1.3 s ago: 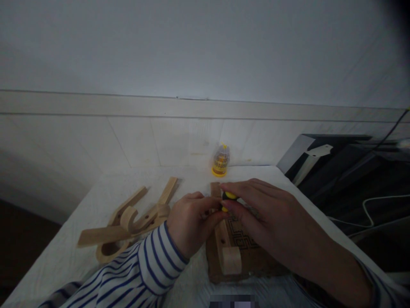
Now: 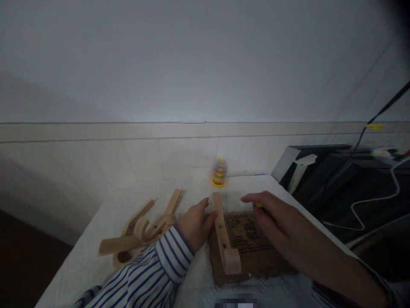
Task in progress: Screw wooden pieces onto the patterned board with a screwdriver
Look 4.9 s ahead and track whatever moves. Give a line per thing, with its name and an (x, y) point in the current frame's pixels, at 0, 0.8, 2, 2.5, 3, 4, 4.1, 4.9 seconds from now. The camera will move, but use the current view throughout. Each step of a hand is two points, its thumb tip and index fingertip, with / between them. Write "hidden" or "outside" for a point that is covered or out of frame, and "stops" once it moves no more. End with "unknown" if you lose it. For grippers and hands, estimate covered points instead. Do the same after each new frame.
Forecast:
yellow and black screwdriver: (259, 206) hidden (277, 259) (278, 265) (279, 267) (285, 253) (282, 256) (281, 266)
curved wooden hook: (222, 234) (223, 242) (226, 253) (225, 258) (226, 259) (226, 252) (227, 253) (226, 256)
brown patterned board: (249, 244) (247, 240) (229, 231) (226, 229) (225, 230) (229, 230) (229, 232) (226, 230)
left hand: (214, 213)/(209, 200) (219, 219)/(217, 220) (215, 277)/(208, 247) unknown
right hand: (256, 212)/(241, 205) (269, 268)/(255, 244) (256, 259)/(248, 248) (260, 269)/(249, 257) (266, 275)/(250, 259) (276, 251)/(259, 230) (270, 257)/(253, 233) (267, 268)/(254, 249)

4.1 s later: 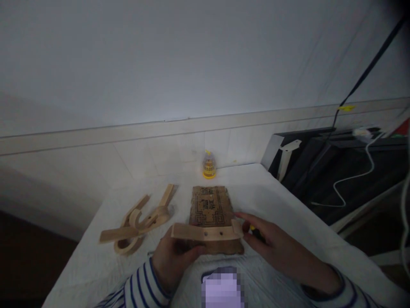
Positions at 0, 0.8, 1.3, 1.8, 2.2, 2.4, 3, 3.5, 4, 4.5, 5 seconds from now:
yellow and black screwdriver: (256, 232) (256, 239) (255, 238) (273, 242) (260, 251) (258, 253) (253, 258) stops
metal screw: hidden hidden hidden hidden hidden (161, 267) (161, 267) (161, 267) (160, 269) (165, 295) (197, 281)
left hand: (203, 249)/(198, 230) (199, 252)/(195, 232) (201, 252)/(196, 234) (198, 252)/(192, 228) (167, 252)/(161, 245) (143, 272)/(142, 268) (115, 278)/(123, 273) (121, 284)/(131, 275) (118, 283)/(128, 269) outside/(155, 291) (193, 292)/(203, 284)
right hand: (246, 233)/(235, 215) (245, 242)/(236, 229) (245, 242)/(236, 229) (260, 223)/(249, 212) (249, 227)/(243, 213) (246, 233)/(240, 220) (253, 280)/(248, 276) (177, 275)/(177, 291) (172, 266)/(170, 271) (178, 290)/(178, 303) (198, 297)/(195, 300)

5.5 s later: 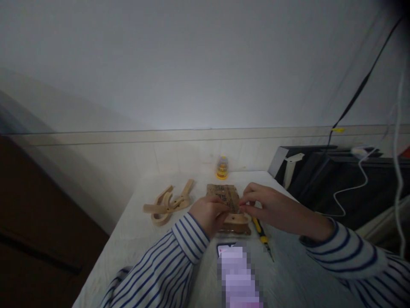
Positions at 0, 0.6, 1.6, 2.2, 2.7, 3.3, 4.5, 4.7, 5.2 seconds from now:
yellow and black screwdriver: (261, 234) (261, 234) (261, 234) (261, 234) (261, 234) (261, 234) (262, 230) (265, 225) (273, 190)
metal screw: (238, 208) (233, 211) hidden hidden hidden (234, 216) stops
left hand: (228, 214)/(233, 213) (228, 216)/(228, 218) (228, 218)/(228, 221) (227, 217)/(228, 221) (228, 218)/(228, 220) (228, 218)/(228, 219) (217, 220)/(219, 201) (208, 220)/(208, 196) (211, 219)/(210, 201)
right hand: (242, 207)/(239, 211) (238, 208)/(235, 212) (236, 209)/(237, 212) (235, 210)/(236, 213) (236, 209)/(236, 213) (235, 204)/(238, 209) (257, 225)/(251, 214) (263, 218)/(260, 202) (273, 196)/(281, 175)

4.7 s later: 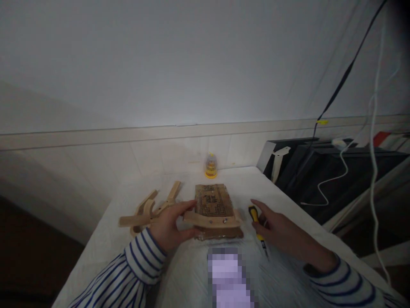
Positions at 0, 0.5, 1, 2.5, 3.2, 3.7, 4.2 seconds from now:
yellow and black screwdriver: (258, 228) (265, 193) (235, 199) (233, 201) stops
left hand: (197, 229)/(196, 201) (199, 227)/(198, 207) (199, 226)/(198, 211) (202, 228)/(199, 209) (201, 226)/(198, 211) (200, 225)/(198, 215) (200, 224)/(199, 215)
right hand: (255, 220)/(250, 202) (266, 200)/(273, 175) (237, 203)/(237, 183) (233, 204)/(233, 189) (233, 207)/(230, 191) (233, 206)/(229, 194) (233, 207)/(230, 195)

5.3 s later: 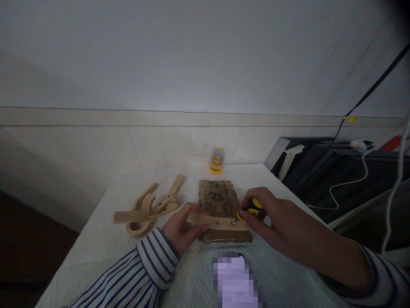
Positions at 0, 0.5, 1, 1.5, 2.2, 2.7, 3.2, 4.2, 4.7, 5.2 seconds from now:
yellow and black screwdriver: (250, 209) (252, 207) (251, 204) (248, 201) (248, 201) (248, 199) (250, 201) (250, 203) (251, 205) (248, 205)
curved wooden hook: (220, 223) (242, 225) (242, 225) (242, 225) (242, 225) (242, 225) (226, 222) stops
left hand: (206, 225)/(204, 215) (214, 214)/(214, 204) (242, 215)/(242, 207) (239, 211)/(242, 208) (240, 211)/(240, 212) (241, 211)/(242, 211) (223, 236)/(219, 220) (217, 226)/(218, 231) stops
right hand: (247, 214)/(244, 207) (249, 212)/(247, 205) (246, 209)/(244, 201) (246, 209)/(241, 195) (248, 205)/(237, 194) (245, 202)/(238, 188) (247, 202)/(239, 187) (245, 204)/(240, 191) (245, 205)/(244, 203) (248, 210)/(239, 198)

